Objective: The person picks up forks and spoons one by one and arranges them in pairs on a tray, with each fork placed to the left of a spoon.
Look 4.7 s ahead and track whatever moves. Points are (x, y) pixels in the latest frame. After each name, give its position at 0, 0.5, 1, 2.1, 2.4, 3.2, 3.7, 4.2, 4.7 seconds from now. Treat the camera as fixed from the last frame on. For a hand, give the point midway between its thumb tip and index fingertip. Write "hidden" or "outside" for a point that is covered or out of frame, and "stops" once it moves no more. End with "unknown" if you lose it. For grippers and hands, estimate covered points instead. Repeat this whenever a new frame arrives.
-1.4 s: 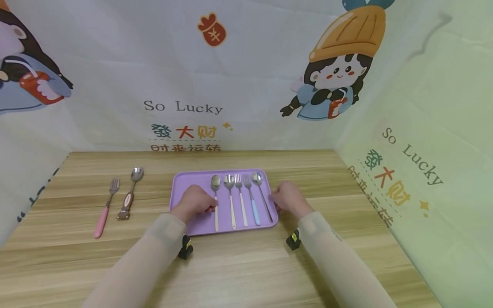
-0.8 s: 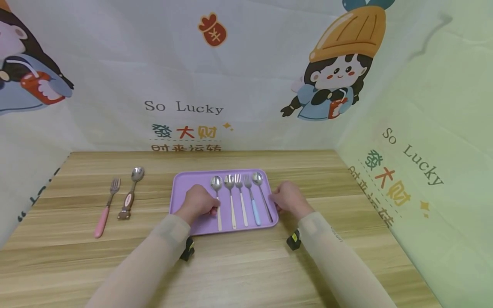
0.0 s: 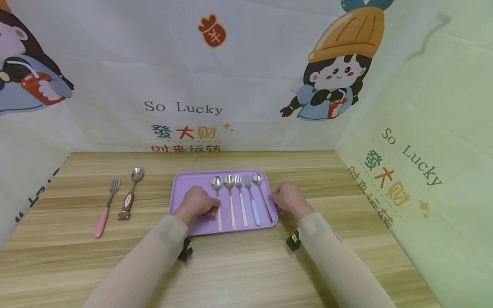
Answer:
spork with brown bear handle: (131, 193) (131, 193) (131, 193) (130, 194) (131, 194) (144, 192) (182, 196) (197, 205) (204, 204)
left hand: (213, 204) (210, 201) (187, 195) (134, 194) (134, 196) (147, 194) (181, 199) (195, 206) (202, 205)

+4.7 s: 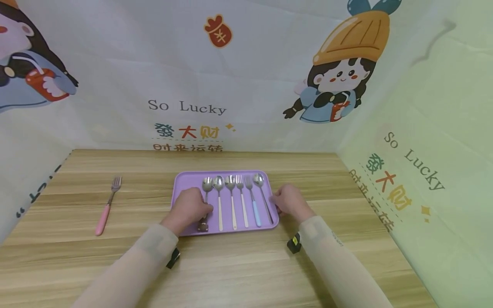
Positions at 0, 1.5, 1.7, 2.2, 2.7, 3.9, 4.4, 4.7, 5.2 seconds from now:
fork with pink handle: (108, 205) (108, 205) (108, 205) (108, 205) (108, 205) (107, 206) (107, 207) (108, 206) (121, 203)
left hand: (203, 205) (195, 198) (184, 196) (143, 194) unknown

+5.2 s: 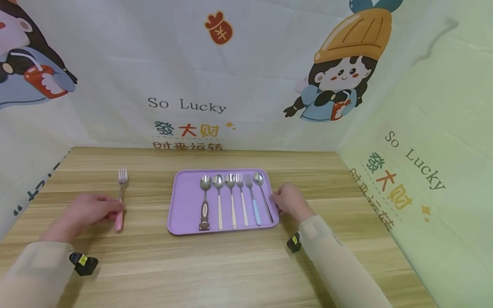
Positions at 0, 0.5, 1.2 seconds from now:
fork with pink handle: (121, 201) (157, 197) (186, 202)
left hand: (126, 204) (158, 200) (185, 206)

